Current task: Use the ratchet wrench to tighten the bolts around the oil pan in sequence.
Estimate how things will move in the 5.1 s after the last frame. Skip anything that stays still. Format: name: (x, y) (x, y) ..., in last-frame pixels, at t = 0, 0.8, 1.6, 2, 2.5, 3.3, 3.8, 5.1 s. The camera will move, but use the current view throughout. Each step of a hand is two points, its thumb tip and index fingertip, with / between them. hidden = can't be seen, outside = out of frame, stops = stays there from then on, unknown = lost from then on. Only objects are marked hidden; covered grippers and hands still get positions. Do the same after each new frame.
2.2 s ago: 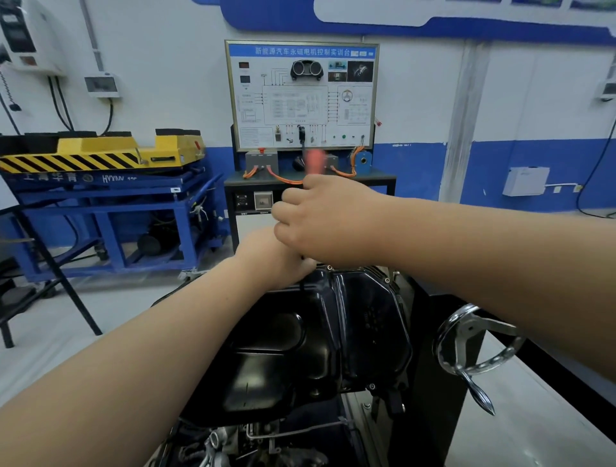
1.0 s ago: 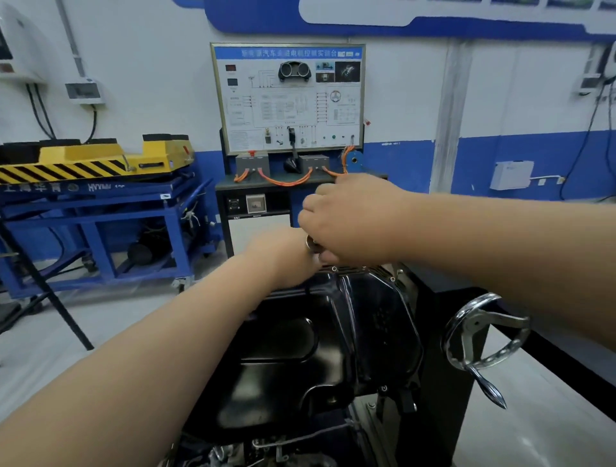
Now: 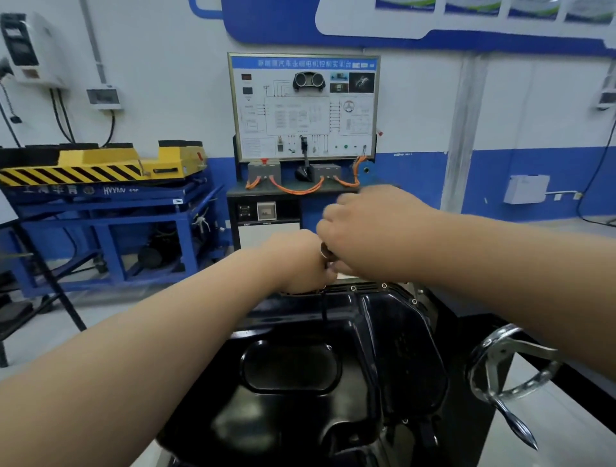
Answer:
red-handled ratchet wrench with extension: (330, 253) (355, 297) (371, 303) (345, 263) (344, 269) (341, 269) (339, 274) (348, 228)
left hand: (333, 262)/(318, 269) (331, 259)/(321, 267) (333, 266)/(322, 276) (343, 265)/(324, 270) (342, 269)/(328, 274) (335, 267)/(325, 269) (289, 261)/(294, 265) (293, 274)/(289, 286)
right hand: (324, 248)/(340, 241) (319, 257)/(366, 258) (318, 267)/(366, 268) (338, 260)/(360, 252) (335, 275)/(356, 258) (341, 267)/(364, 263) (337, 268)/(366, 270) (337, 231)/(341, 235)

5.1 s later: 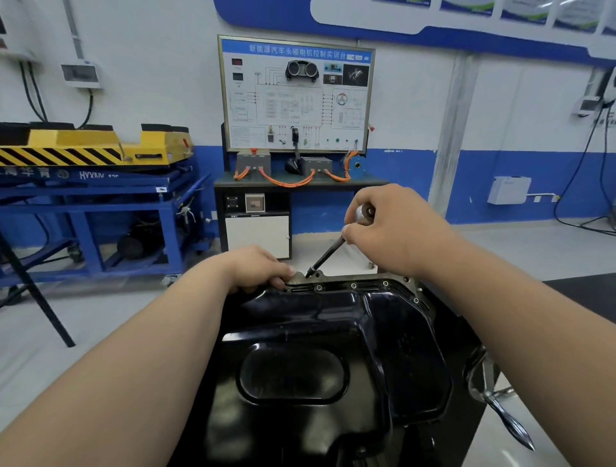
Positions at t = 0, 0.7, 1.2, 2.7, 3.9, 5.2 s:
red-handled ratchet wrench with extension: (358, 221) (350, 214) (345, 214) (357, 214) (345, 231) (384, 213)
left hand: (291, 270)/(286, 282) (283, 276)/(286, 284) (293, 281)/(289, 285) (291, 288)/(289, 288) (291, 279)/(291, 286) (306, 280)/(293, 287)
right hand: (345, 225)/(349, 229) (338, 217)/(338, 222) (334, 216)/(334, 221) (343, 217)/(345, 221) (333, 232)/(336, 235) (372, 212)/(374, 219)

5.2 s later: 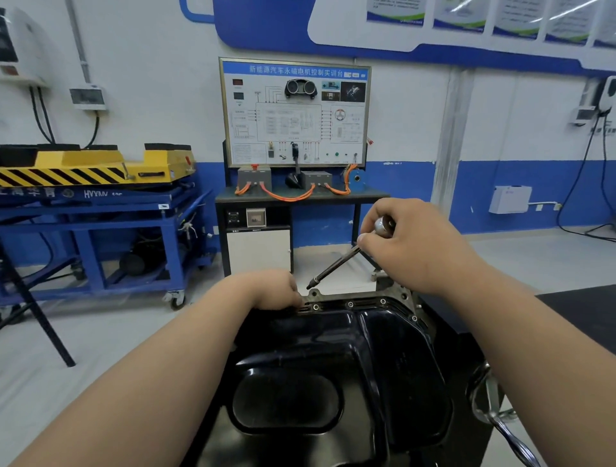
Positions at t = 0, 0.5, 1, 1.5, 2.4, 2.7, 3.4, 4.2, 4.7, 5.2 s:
red-handled ratchet wrench with extension: (375, 234) (366, 235) (349, 231) (350, 229) (343, 246) (347, 245) (344, 247) (362, 251) (369, 250) (342, 249)
left hand: (303, 300)/(290, 306) (282, 295)/(290, 305) (286, 301)/(287, 308) (286, 303)/(288, 308) (282, 297)/(285, 301) (282, 298)/(284, 301) (281, 296)/(286, 302) (283, 296)/(285, 301) (281, 294)/(289, 306) (284, 304)/(283, 309)
right hand: (363, 234)/(365, 240) (352, 236)/(354, 242) (335, 233)/(338, 238) (336, 232)/(336, 237) (326, 249)/(332, 255) (329, 247)/(334, 255) (325, 249)/(331, 256) (342, 251)/(349, 258) (351, 251)/(357, 260) (323, 249)/(332, 255)

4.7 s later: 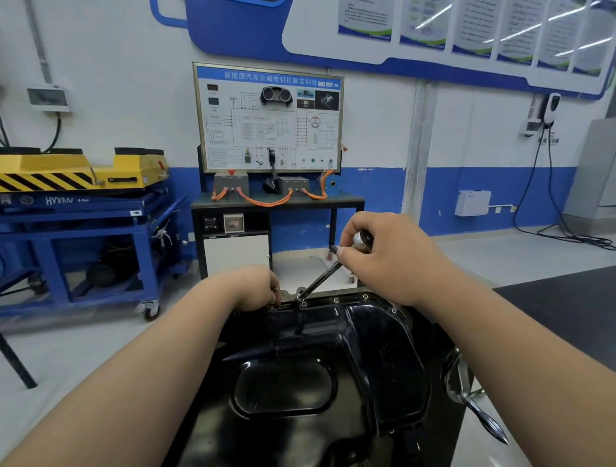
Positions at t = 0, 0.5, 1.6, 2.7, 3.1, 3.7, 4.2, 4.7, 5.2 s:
red-handled ratchet wrench with extension: (356, 246) (333, 246) (267, 284) (297, 327) (289, 313) (280, 312) (298, 312) (280, 307) (325, 294)
left hand: (270, 294)/(278, 304) (274, 303)/(273, 308) (261, 256)/(261, 267) (273, 301)/(269, 308) (272, 284)/(267, 288) (266, 285)/(264, 300) (264, 286)/(262, 307) (263, 285)/(260, 303) (267, 280)/(257, 304)
right hand: (340, 248)/(346, 255) (316, 247)/(324, 251) (267, 267)/(276, 264) (259, 307)/(308, 287) (257, 269)/(300, 273) (252, 271)/(302, 272) (265, 266)/(295, 274) (248, 269)/(286, 273) (256, 265)/(281, 268)

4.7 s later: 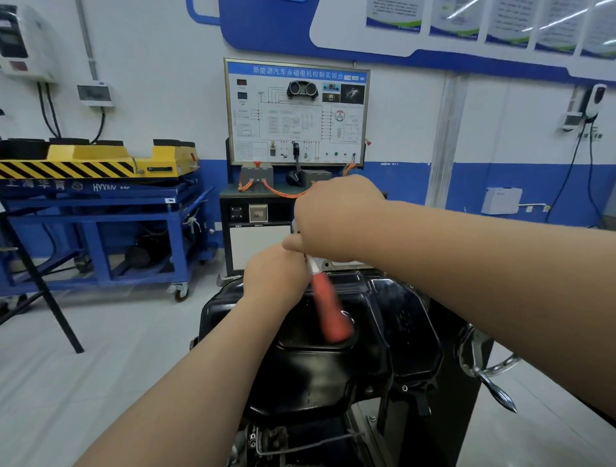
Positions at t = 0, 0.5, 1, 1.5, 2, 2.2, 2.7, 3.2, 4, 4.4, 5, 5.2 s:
red-handled ratchet wrench with extension: (312, 265) (350, 256) (329, 263) (318, 267) (325, 267) (309, 217) (308, 217) (313, 225) (304, 236) (336, 275) (311, 214) (301, 277)
left hand: (296, 251)/(293, 265) (299, 246)/(291, 265) (293, 250)/(290, 269) (290, 253)/(288, 269) (292, 253)/(291, 269) (309, 248)/(297, 262) (308, 245)/(296, 268) (310, 246)/(300, 259) (303, 248)/(294, 268) (288, 258)/(290, 271) (296, 251)/(291, 271) (285, 260)/(288, 270)
right hand: (288, 228)/(320, 231) (294, 225)/(316, 226) (286, 233)/(316, 226) (281, 236)/(319, 229) (291, 233)/(321, 232) (314, 219)/(307, 219) (312, 223)/(301, 219) (318, 221)/(310, 219) (308, 229)/(311, 226) (291, 239)/(318, 240) (315, 234)/(297, 228) (301, 234)/(310, 230)

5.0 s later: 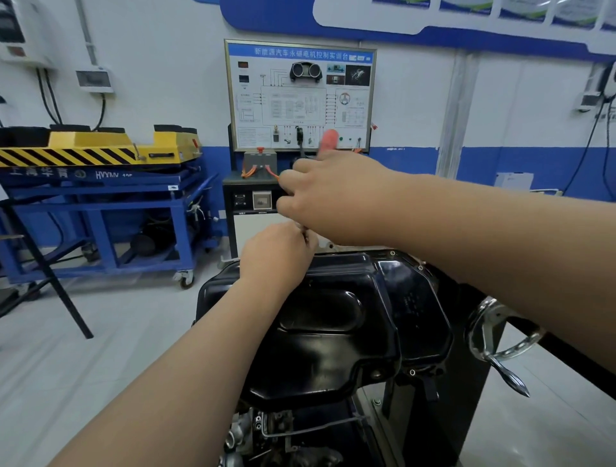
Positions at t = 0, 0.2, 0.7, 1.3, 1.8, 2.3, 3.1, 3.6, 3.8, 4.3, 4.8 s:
red-handled ratchet wrench with extension: (314, 188) (303, 255) (310, 248) (305, 228) (310, 222) (312, 207) (304, 229) (303, 234) (300, 223) (325, 265) (294, 265)
left hand: (299, 228)/(292, 250) (287, 238)/(290, 248) (288, 237)/(288, 246) (301, 233)/(297, 250) (304, 227)/(293, 248) (310, 225)/(300, 244) (298, 229)/(296, 252) (299, 233)/(298, 253) (292, 237)/(296, 253) (284, 242)/(290, 256) (283, 242)/(289, 255)
right hand: (317, 207)/(298, 202) (303, 208)/(312, 202) (291, 209)/(326, 205) (305, 213)/(314, 213) (304, 203)/(298, 201) (314, 204)/(301, 198) (306, 218)/(309, 216) (302, 229)/(310, 221) (298, 222)/(326, 219) (292, 219)/(322, 226) (283, 226)/(323, 228)

